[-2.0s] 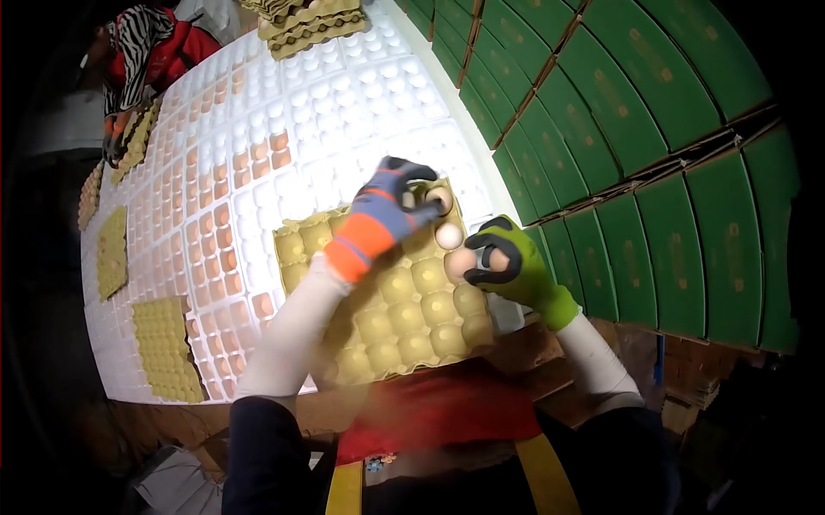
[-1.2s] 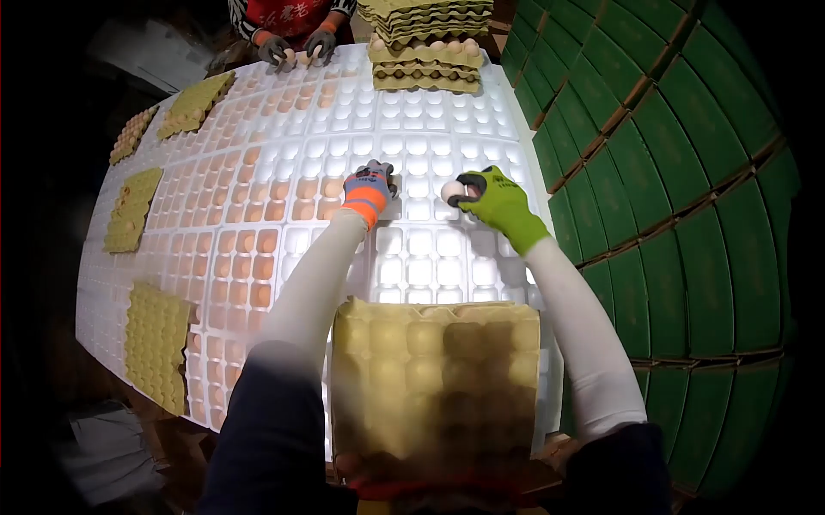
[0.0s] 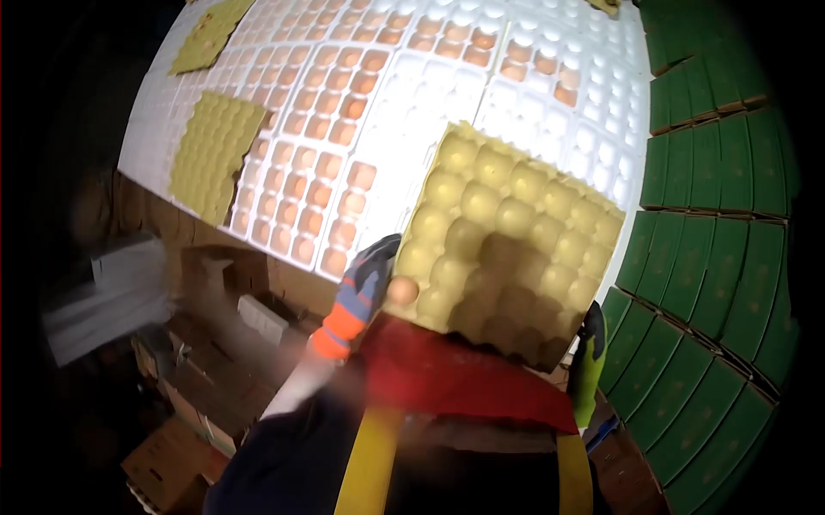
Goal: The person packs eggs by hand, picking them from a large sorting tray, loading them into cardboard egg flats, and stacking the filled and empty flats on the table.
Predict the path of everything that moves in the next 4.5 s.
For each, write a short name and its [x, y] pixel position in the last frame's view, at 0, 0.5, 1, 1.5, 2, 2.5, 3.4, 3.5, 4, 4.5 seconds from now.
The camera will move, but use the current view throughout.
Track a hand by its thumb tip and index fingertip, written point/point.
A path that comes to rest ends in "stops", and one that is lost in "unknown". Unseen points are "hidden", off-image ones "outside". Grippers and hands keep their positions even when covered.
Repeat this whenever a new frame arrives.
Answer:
yellow cardboard egg flat: [505, 251] [481, 217] [365, 147] [276, 115] [184, 145] [210, 152] stops
brown egg: [402, 291] [352, 294] [223, 178] [198, 100] [189, 61] [189, 61] hidden hidden hidden hidden
handful of eggs: hidden hidden hidden hidden hidden hidden [414, 299] [414, 305] [412, 286] [426, 239]
handful of eggs: hidden hidden hidden hidden hidden hidden [444, 313] [462, 324] [504, 312] [471, 261]
left hand: [381, 262]/[392, 241] [373, 321]/[360, 251] [221, 181]/[222, 152] [184, 67]/[193, 65] [156, 185]/[162, 179] [191, 200]/[191, 200] [410, 320]/[426, 302] [406, 315]/[417, 294] [414, 290]/[423, 256] [411, 244]/[429, 220]
right hand: [591, 320]/[597, 299] [578, 297]/[595, 249] [421, 198]/[453, 161] [293, 131]/[322, 105] [210, 91]/[210, 78] [237, 94]/[243, 91] [446, 328]/[449, 312] [459, 332]/[464, 310] [498, 326]/[507, 280] [465, 259]/[473, 222]

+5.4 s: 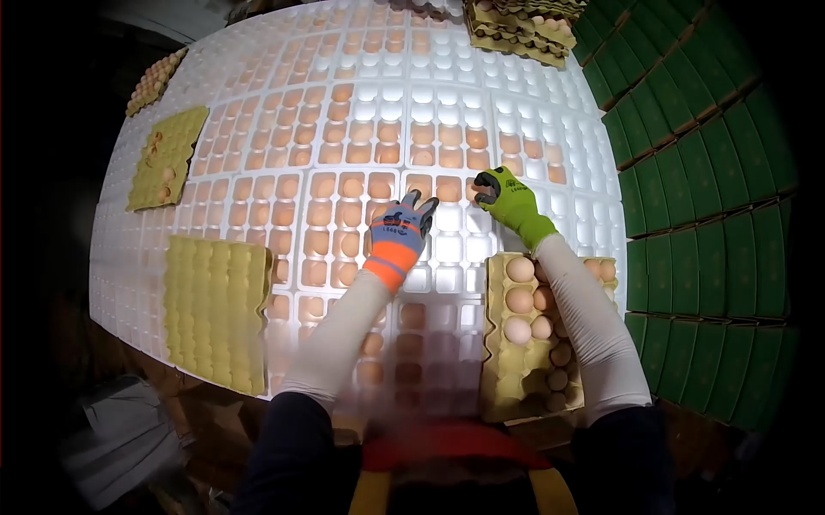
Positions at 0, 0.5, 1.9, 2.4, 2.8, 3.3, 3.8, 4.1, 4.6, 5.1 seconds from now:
handful of eggs: hidden hidden [561, 261] [555, 199] [559, 216] [559, 216] [559, 216] [559, 216] [559, 216] hidden
handful of eggs: hidden hidden hidden hidden hidden [567, 269] [556, 269] [569, 285] [559, 309] [542, 175]
handful of eggs: hidden hidden hidden hidden hidden [597, 300] [612, 278] [654, 272] [617, 270] [602, 181]
left hand: [422, 219]/[433, 199] [455, 223]/[469, 199] [520, 275]/[523, 256] [520, 199]/[516, 182] [544, 222]/[551, 201] [569, 280]/[573, 263] [582, 285]/[578, 268] [582, 302]/[570, 281] [566, 336]/[573, 310] [553, 180]/[541, 162]
right hand: [478, 197]/[482, 182] [543, 217]/[537, 204] [568, 272]/[565, 245] [559, 201]/[560, 180] [593, 204]/[590, 188] [595, 301]/[595, 286] [607, 289]/[615, 258] [649, 281]/[643, 257] [614, 282]/[614, 259] [599, 190]/[602, 175]

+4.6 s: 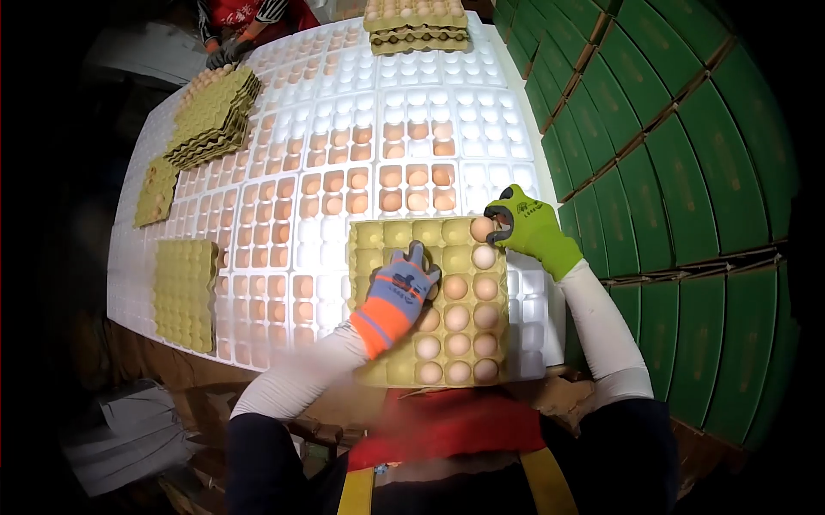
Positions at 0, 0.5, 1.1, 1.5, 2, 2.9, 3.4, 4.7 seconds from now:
handful of eggs: [423, 273] [419, 148] [473, 132] stops
handful of eggs: [490, 227] [486, 142] [503, 140] stops
handful of eggs: hidden hidden hidden hidden [463, 269] [427, 316] [428, 299] [478, 172]
handful of eggs: hidden hidden hidden hidden [487, 253] [500, 300] [527, 205] [511, 177]
left hand: [424, 300]/[432, 272] [419, 152]/[410, 140] [472, 123]/[476, 119] [517, 133]/[529, 118] [456, 246]/[467, 219] [424, 334]/[428, 308] [430, 312]/[442, 279] [475, 180]/[466, 165]
right hand: [491, 241]/[490, 216] [484, 152]/[490, 137] [505, 112]/[507, 100] [522, 148]/[529, 143] [492, 260]/[490, 228] [497, 316]/[492, 298] [530, 208]/[530, 199] [529, 228]/[543, 215]

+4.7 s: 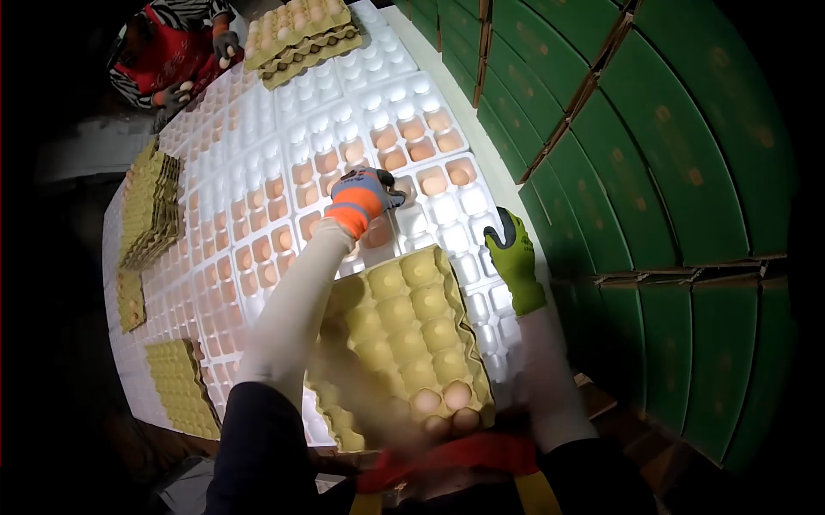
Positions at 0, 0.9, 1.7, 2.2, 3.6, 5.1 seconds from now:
yellow cardboard egg flat: [397, 348] [397, 348] [397, 348] [397, 348] [397, 348] [181, 385]
handful of eggs: [401, 191] [405, 212] [405, 212] [405, 212] hidden hidden
handful of eggs: hidden [395, 424] [382, 467] [364, 440] [245, 363] hidden
handful of eggs: hidden [446, 410] [455, 446] [421, 425] [245, 342] hidden
left hand: [400, 201]/[387, 185] [405, 347]/[407, 312] [389, 463]/[387, 439] [379, 433]/[381, 399] [263, 360]/[253, 337] [161, 406]/[147, 395]
right hand: [485, 233]/[499, 210] [477, 372]/[471, 335] [476, 446]/[462, 421] [437, 445]/[429, 435] [257, 339]/[253, 330] [199, 402]/[193, 385]

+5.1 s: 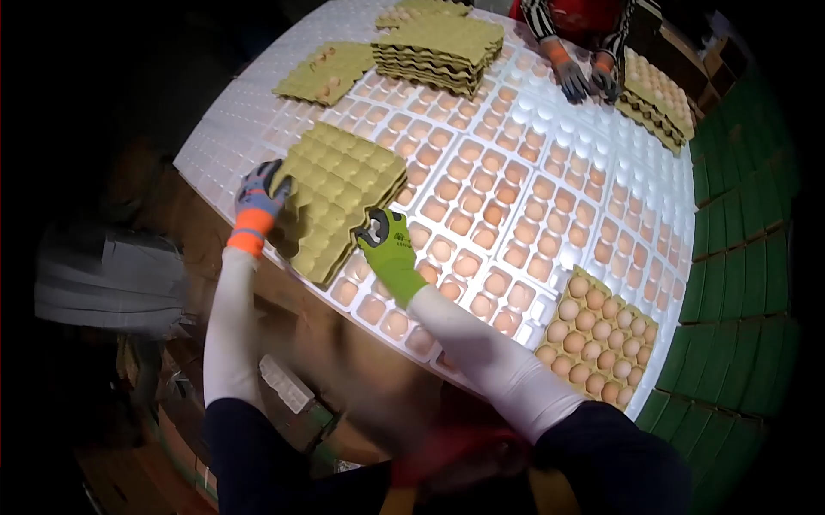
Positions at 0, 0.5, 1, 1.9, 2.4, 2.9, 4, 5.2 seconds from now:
yellow cardboard egg flat: [597, 342] [597, 342] [597, 342] [597, 342] [597, 342] [597, 342] [540, 334] [445, 277]
handful of eggs: hidden [545, 367] [553, 357] [571, 333] [664, 315] [655, 371] hidden hidden
handful of eggs: hidden [563, 377] [575, 365] [685, 319] [678, 335] [673, 336] hidden hidden
left hand: [288, 191]/[282, 164] [493, 348]/[510, 322] [544, 373]/[557, 353] [573, 347]/[581, 322] [662, 321]/[671, 310] [652, 384]/[661, 379] [469, 303]/[465, 286] [462, 321]/[478, 299]
right hand: [363, 237]/[376, 216] [587, 388]/[593, 374] [567, 383]/[580, 358] [677, 324]/[683, 320] [681, 334]/[689, 324] [660, 403]/[668, 393] [590, 364]/[597, 365] [520, 339]/[541, 312]

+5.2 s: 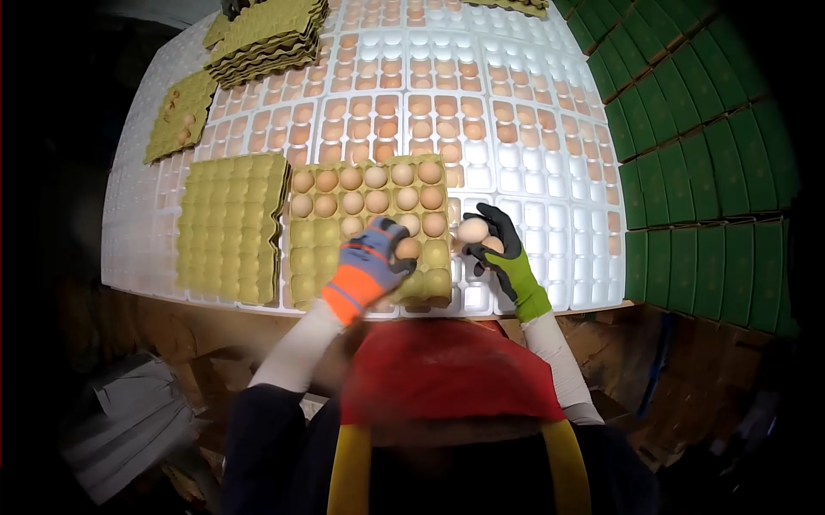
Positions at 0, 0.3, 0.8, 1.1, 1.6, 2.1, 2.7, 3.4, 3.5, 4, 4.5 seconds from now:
handful of eggs: [406, 247] [394, 231] [401, 231] [405, 202] [474, 149] hidden hidden hidden hidden hidden hidden
handful of eggs: [480, 236] [445, 226] [465, 241] [494, 237] [536, 153] hidden hidden hidden hidden hidden hidden
handful of eggs: hidden hidden hidden hidden hidden hidden [393, 179] [328, 164] [320, 162] [370, 153] [563, 163]
handful of eggs: hidden hidden hidden hidden hidden [431, 198] [449, 192] [401, 173] [401, 173] [565, 191] [585, 167]
left hand: [404, 263]/[407, 236] [405, 240]/[398, 196] [407, 245]/[407, 207] [404, 231]/[404, 217] [479, 153]/[474, 146] [522, 182]/[528, 153] [403, 210]/[408, 189] [331, 173]/[333, 145] [324, 171]/[326, 143] [373, 171]/[373, 148] [564, 171]/[562, 160]
right hand: [464, 251]/[470, 216] [440, 242]/[447, 209] [458, 251]/[464, 227] [492, 244]/[495, 225] [530, 158]/[529, 139] [526, 173]/[529, 153] [447, 202]/[448, 173] [398, 176]/[396, 149] [400, 183]/[399, 157] [558, 200]/[569, 186] [585, 168]/[587, 154]

